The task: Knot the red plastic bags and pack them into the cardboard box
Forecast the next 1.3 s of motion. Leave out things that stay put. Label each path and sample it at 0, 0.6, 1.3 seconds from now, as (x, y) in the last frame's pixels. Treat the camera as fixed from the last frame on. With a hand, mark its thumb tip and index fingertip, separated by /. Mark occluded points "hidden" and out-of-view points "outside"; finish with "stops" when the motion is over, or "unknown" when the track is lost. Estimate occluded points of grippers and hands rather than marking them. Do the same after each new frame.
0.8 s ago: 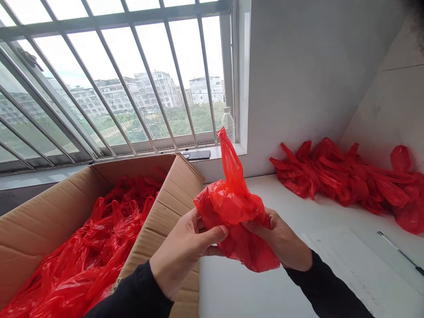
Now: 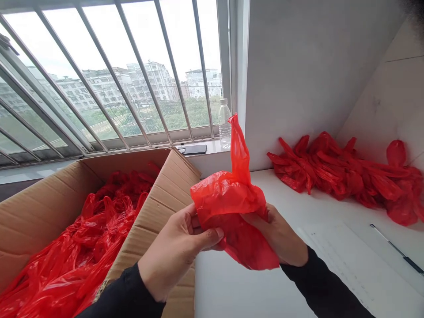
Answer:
red plastic bag: (235, 212) (216, 211) (220, 202)
left hand: (231, 229)/(227, 208) (211, 198)/(213, 198) (233, 224)/(232, 212)
right hand: (243, 209)/(236, 212) (234, 247)/(227, 231) (237, 226)/(233, 218)

